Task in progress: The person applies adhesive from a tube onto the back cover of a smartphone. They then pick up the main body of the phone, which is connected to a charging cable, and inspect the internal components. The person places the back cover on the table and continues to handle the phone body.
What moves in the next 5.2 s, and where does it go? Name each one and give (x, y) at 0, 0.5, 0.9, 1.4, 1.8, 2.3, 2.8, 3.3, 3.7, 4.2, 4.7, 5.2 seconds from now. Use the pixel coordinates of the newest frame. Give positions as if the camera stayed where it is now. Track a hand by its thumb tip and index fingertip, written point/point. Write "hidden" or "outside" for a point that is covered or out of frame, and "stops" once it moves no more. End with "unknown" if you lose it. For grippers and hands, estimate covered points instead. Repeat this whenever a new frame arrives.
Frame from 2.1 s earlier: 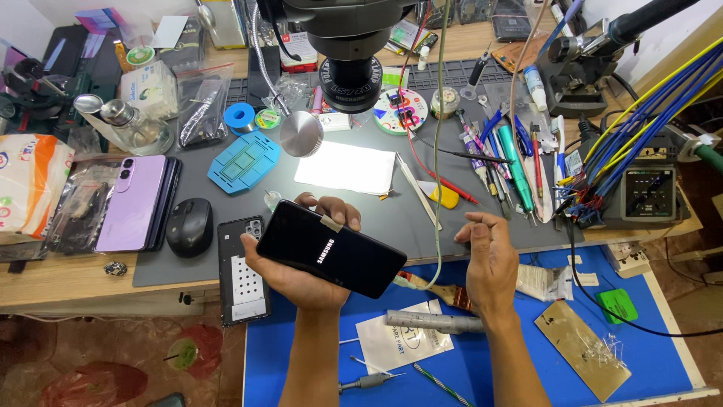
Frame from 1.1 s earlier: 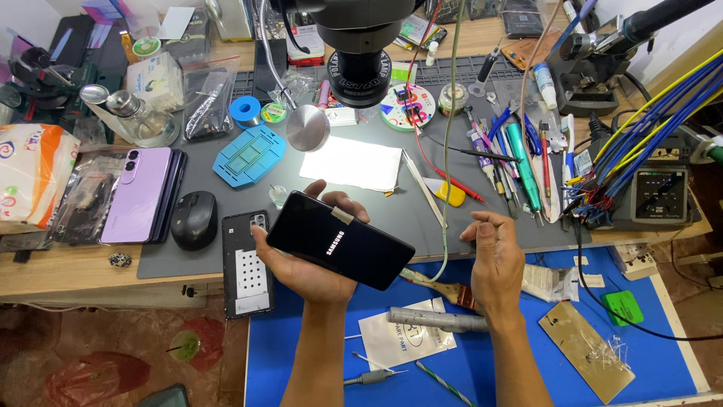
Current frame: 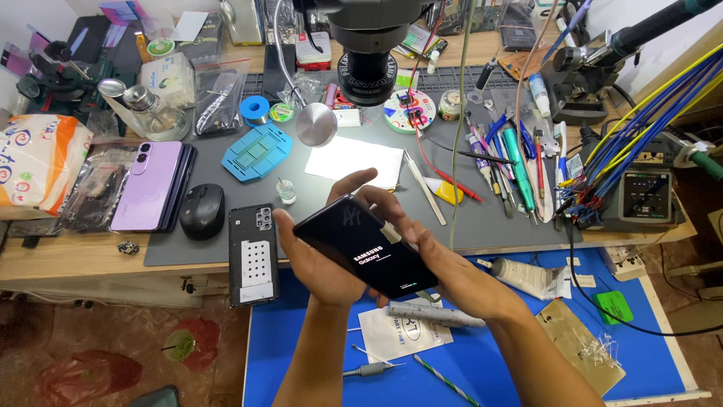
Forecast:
black Samsung phone body: (366, 249) (388, 227) (380, 248) (366, 259) (366, 266) (390, 297) (383, 297) (377, 292) (367, 268) (378, 247) (358, 240) (359, 240)
pale green charging cable: (455, 164) (495, 158) (496, 160) (491, 157) (491, 152) (492, 139) (495, 139) (493, 135) (487, 137) (500, 144) (471, 145) (471, 145)
left hand: (276, 210)/(373, 175) (383, 264)/(370, 196) (391, 282)/(364, 210) (378, 297)/(355, 216) (376, 305)/(356, 221) (413, 336)/(383, 249) (401, 337)/(379, 249) (395, 330)/(371, 245) (382, 300)/(352, 231) (387, 310)/(380, 259) (380, 267)/(368, 218) (385, 267)/(384, 202)
right hand: (422, 228)/(382, 242) (427, 255)/(431, 220) (404, 289)/(423, 228) (417, 299)/(404, 221) (463, 269)/(434, 225) (411, 238)/(456, 240) (423, 244)/(452, 249) (445, 228)/(430, 241) (437, 298)/(426, 232) (405, 282)/(392, 204) (386, 269)/(375, 209) (385, 211)/(417, 224)

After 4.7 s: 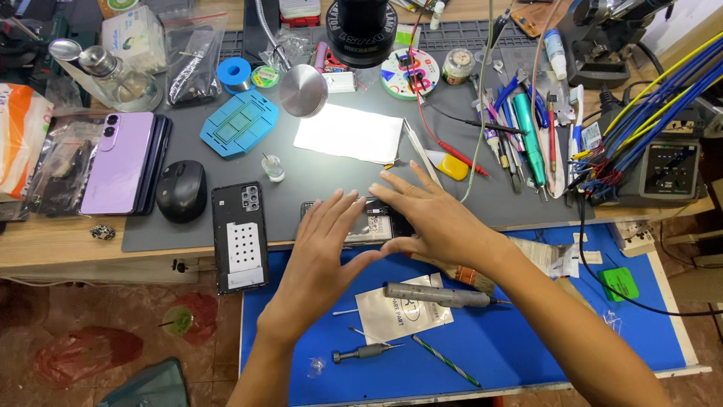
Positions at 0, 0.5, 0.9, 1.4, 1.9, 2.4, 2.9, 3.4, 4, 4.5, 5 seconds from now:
left hand: (379, 253)/(366, 200) (384, 250)/(382, 181) (386, 249)/(384, 176) (384, 246)/(385, 175) (385, 245)/(379, 174) (386, 245)/(387, 181) (385, 244)/(385, 178) (386, 244)/(378, 175) (370, 246)/(350, 173) (368, 247)/(357, 175) (356, 254)/(388, 281)
right hand: (384, 253)/(373, 188) (384, 191)/(419, 204) (391, 200)/(413, 205) (413, 197)/(419, 209) (427, 263)/(428, 271) (396, 192)/(414, 207) (412, 194)/(421, 205) (438, 209)/(428, 201) (395, 224)/(388, 189) (466, 196)/(471, 199) (481, 278)/(476, 246)

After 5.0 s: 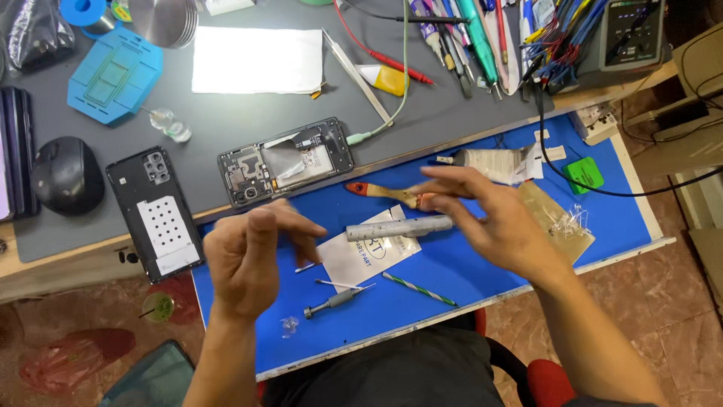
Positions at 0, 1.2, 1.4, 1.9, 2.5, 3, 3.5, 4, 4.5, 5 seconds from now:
left hand: (262, 214)/(323, 233) (371, 368)/(427, 266) (351, 376)/(407, 263) outside/(393, 301) (308, 211)/(274, 165) (301, 193)/(255, 126) (302, 194)/(259, 130) (302, 193)/(251, 128) (300, 192)/(246, 125) (303, 196)/(262, 131)
right hand: (434, 205)/(423, 170) (339, 324)/(299, 271) (327, 304)/(327, 321) (300, 311)/(299, 290) (360, 154)/(344, 138) (319, 160)/(309, 123) (307, 107)/(312, 105) (262, 137)/(300, 124) (290, 134)/(319, 119) (294, 116)/(312, 117)

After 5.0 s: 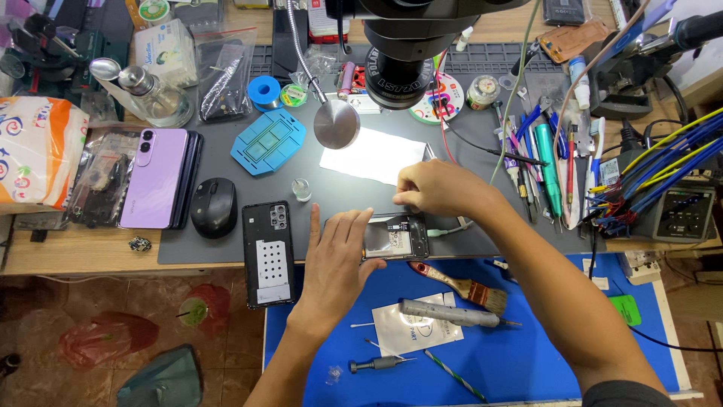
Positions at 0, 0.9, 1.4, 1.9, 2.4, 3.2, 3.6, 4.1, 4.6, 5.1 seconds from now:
left hand: (383, 265)/(369, 211) (380, 264)/(378, 220) (382, 258)/(394, 228) (383, 259)/(394, 228) (383, 258)/(395, 227) (378, 267)/(397, 211) (380, 265)/(392, 217) (380, 264)/(381, 215) (380, 266)/(383, 213) (388, 240)/(381, 215)
right hand: (395, 204)/(406, 206) (407, 212)/(415, 215) (400, 214)/(404, 213) (398, 213)/(403, 208) (400, 216)/(402, 210) (534, 251)/(529, 231) (524, 252)/(521, 247) (545, 238)/(546, 234) (543, 189)/(544, 189) (533, 177)/(544, 187)

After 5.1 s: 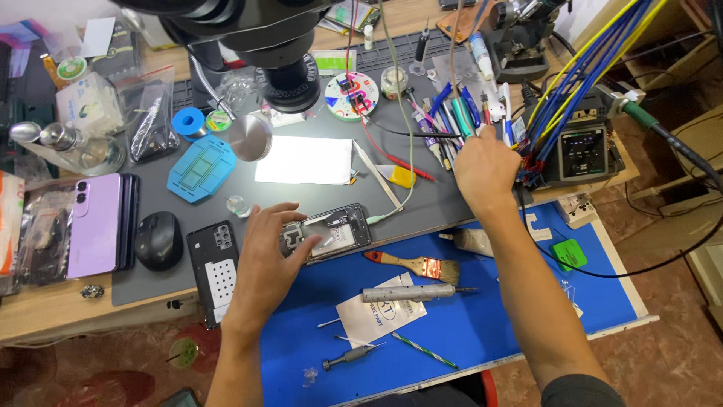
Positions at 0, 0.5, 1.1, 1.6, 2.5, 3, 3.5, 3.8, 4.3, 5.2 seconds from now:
thin blue pry tool: hidden (514, 171) (411, 189) (404, 179) (395, 178) (396, 178) (384, 182) (388, 180) (375, 182) (330, 192)
left hand: (319, 237)/(307, 215) (316, 238)/(314, 239) (362, 255)/(343, 228) (346, 250)/(343, 226) stops
right hand: (460, 152)/(472, 159) (539, 155)/(544, 154) (370, 203)/(361, 206) (365, 196)/(358, 206) (362, 199)/(358, 209) (369, 201)/(363, 208) (349, 201)/(345, 212) (355, 200)/(351, 211) (339, 201)/(340, 214) (303, 217)/(327, 208)

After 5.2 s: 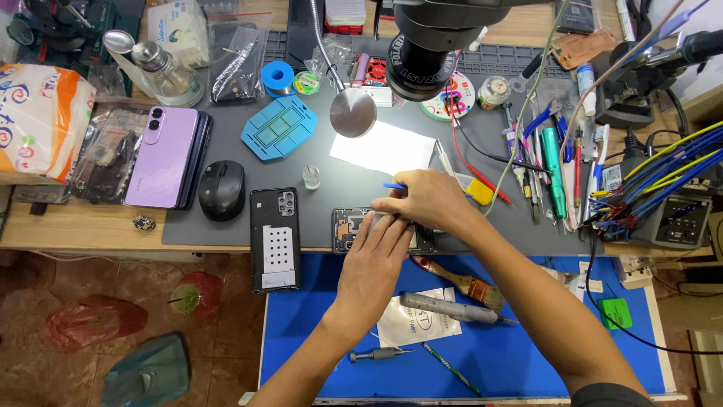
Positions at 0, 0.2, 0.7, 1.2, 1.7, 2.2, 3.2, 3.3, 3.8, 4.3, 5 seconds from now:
thin blue pry tool: (407, 188) (405, 188) (421, 188) (414, 185) (434, 191) (445, 190) (467, 287) (451, 316) hidden hidden hidden
left hand: (407, 252)/(412, 225) (406, 252)/(411, 226) (408, 251)/(412, 227) (410, 249)/(414, 227) (411, 250)/(414, 227) (410, 249)/(414, 229) (423, 246)/(416, 225) (418, 228)/(418, 218) (438, 250)/(425, 209) (444, 309)/(431, 310) (456, 354)/(453, 351)
right hand: (375, 206)/(396, 203) (381, 206)/(397, 203) (405, 207)/(415, 205) (390, 208)/(410, 202) (423, 200)/(427, 207) (434, 194)/(436, 198) (455, 282)/(471, 288) (461, 327)/(445, 311) (449, 343)/(442, 337) (463, 342)/(456, 323) (445, 334)/(437, 302)

